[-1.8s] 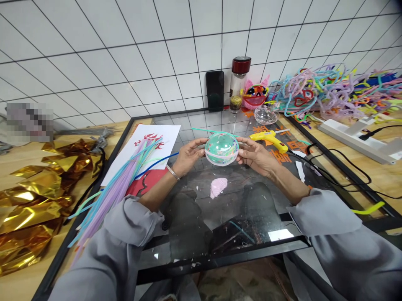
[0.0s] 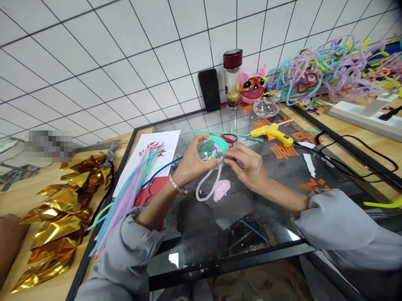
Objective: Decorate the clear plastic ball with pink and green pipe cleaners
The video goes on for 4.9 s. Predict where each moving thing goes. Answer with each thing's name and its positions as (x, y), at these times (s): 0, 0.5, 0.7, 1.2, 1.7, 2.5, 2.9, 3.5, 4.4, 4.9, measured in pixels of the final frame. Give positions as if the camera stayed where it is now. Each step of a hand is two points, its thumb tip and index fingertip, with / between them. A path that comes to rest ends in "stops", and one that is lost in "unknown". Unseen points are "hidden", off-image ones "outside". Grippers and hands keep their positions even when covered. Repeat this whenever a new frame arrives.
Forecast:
pink pipe cleaner loop: (204, 196) (204, 181) (205, 181) (204, 180) (203, 179) (199, 180) stops
yellow hot glue gun: (271, 130) (271, 130) (271, 130) (271, 130) (268, 130) (251, 127) (246, 132) stops
left hand: (221, 161)/(209, 138) (223, 161)/(210, 138) (223, 162)/(209, 138) (221, 159)/(208, 138) (218, 159)/(206, 137) (215, 157)/(205, 137) stops
right hand: (227, 158)/(220, 159) (226, 158)/(226, 164) (225, 157)/(226, 164) (227, 155)/(234, 160) (264, 138)/(279, 130) (250, 137)/(257, 135) (246, 141)/(253, 140) (246, 142)/(253, 142) (249, 141)/(251, 138) (250, 140)/(251, 139)

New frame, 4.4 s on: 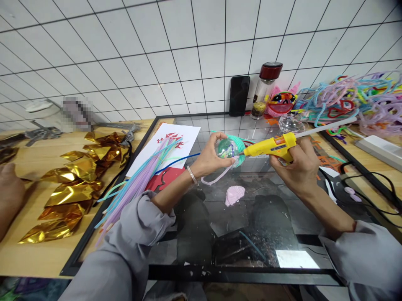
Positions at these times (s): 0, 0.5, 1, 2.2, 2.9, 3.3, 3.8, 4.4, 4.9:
yellow hot glue gun: (275, 145) (275, 146) (275, 147) (283, 139) (276, 146) stops
right hand: (274, 154)/(276, 152) (275, 153)/(276, 153) (278, 154)/(275, 148) (275, 151)/(290, 157) (272, 153)/(276, 152) (273, 153)/(276, 154) (274, 154)/(278, 157) stops

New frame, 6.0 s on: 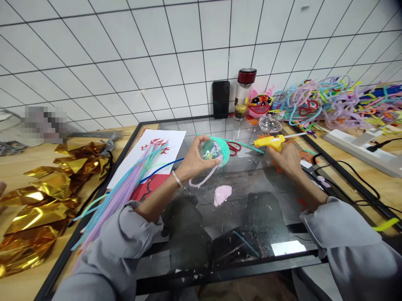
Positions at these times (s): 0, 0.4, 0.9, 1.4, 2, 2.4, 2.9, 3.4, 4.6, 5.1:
clear plastic ball wrapped with green pipe cleaners: (215, 151) (215, 151) (215, 151) (216, 151) (217, 152) (218, 153) (220, 152) (223, 151) stops
pink pipe cleaner loop: (202, 182) (202, 183) (203, 182) (203, 182) (208, 180) (216, 174) (221, 159) (225, 157) (225, 155) (226, 153)
left hand: (218, 161)/(209, 142) (218, 161)/(210, 141) (219, 162)/(210, 142) (221, 163)/(212, 142) (222, 164)/(213, 142) (213, 171)/(221, 139) (211, 168)/(219, 142) (213, 162)/(219, 144) (213, 156)/(209, 157) (211, 157)/(211, 157)
right hand: (269, 148)/(275, 153) (267, 150)/(273, 151) (239, 155)/(234, 156) (228, 158)/(226, 160) (231, 158)/(230, 162) (234, 155)/(237, 157) (236, 155)/(241, 156) (239, 153)/(244, 154) stops

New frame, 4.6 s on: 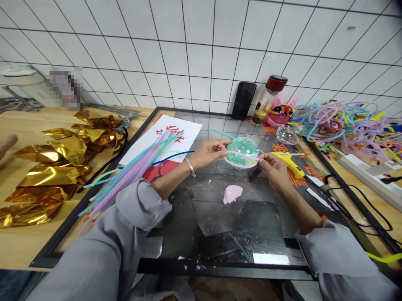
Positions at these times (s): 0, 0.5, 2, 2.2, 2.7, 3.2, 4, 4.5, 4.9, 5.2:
pink pipe cleaner loop: (242, 156) (243, 155) (245, 165) (246, 165) (246, 164) (244, 163) (242, 161) (240, 159) (238, 163) (239, 164)
left hand: (231, 154)/(225, 155) (228, 155)/(227, 155) (233, 161)/(235, 148) (233, 163)/(233, 150) (232, 161)/(229, 162) (230, 161)/(225, 160) (229, 159)/(223, 159) (227, 158)/(220, 158) (227, 161)/(219, 159) (228, 162)/(220, 159)
right hand: (256, 158)/(259, 161) (257, 158)/(259, 160) (260, 161)/(263, 161) (260, 161)/(263, 158) (260, 161)/(262, 160) (259, 161)/(261, 160) (257, 162)/(260, 163) (257, 162)/(259, 153) (255, 167)/(255, 158) (256, 167)/(255, 159)

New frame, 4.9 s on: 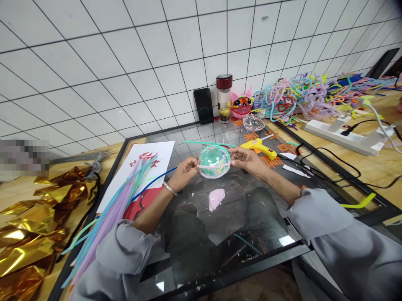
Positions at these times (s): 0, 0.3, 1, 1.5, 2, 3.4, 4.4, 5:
pink pipe cleaner loop: (214, 166) (214, 167) (214, 161) (214, 162) (214, 163) (213, 171) (214, 172) (220, 213)
left hand: (203, 168)/(196, 169) (203, 169)/(197, 169) (203, 166)/(198, 167) (203, 166)/(198, 166) (202, 167)/(197, 166) (204, 169)/(196, 167) (204, 167)/(199, 165) (195, 157)/(197, 163)
right hand: (228, 165)/(227, 156) (229, 165)/(228, 157) (229, 160)/(228, 155) (230, 159)/(233, 157) (229, 160)/(231, 159) (228, 165)/(220, 148) stops

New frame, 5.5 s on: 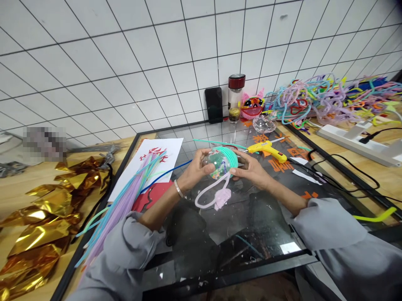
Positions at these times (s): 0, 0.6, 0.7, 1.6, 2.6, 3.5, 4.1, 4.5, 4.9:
pink pipe cleaner loop: (204, 203) (208, 195) stops
left hand: (215, 166)/(213, 153) (227, 176)/(216, 148) (227, 175)/(216, 148) stops

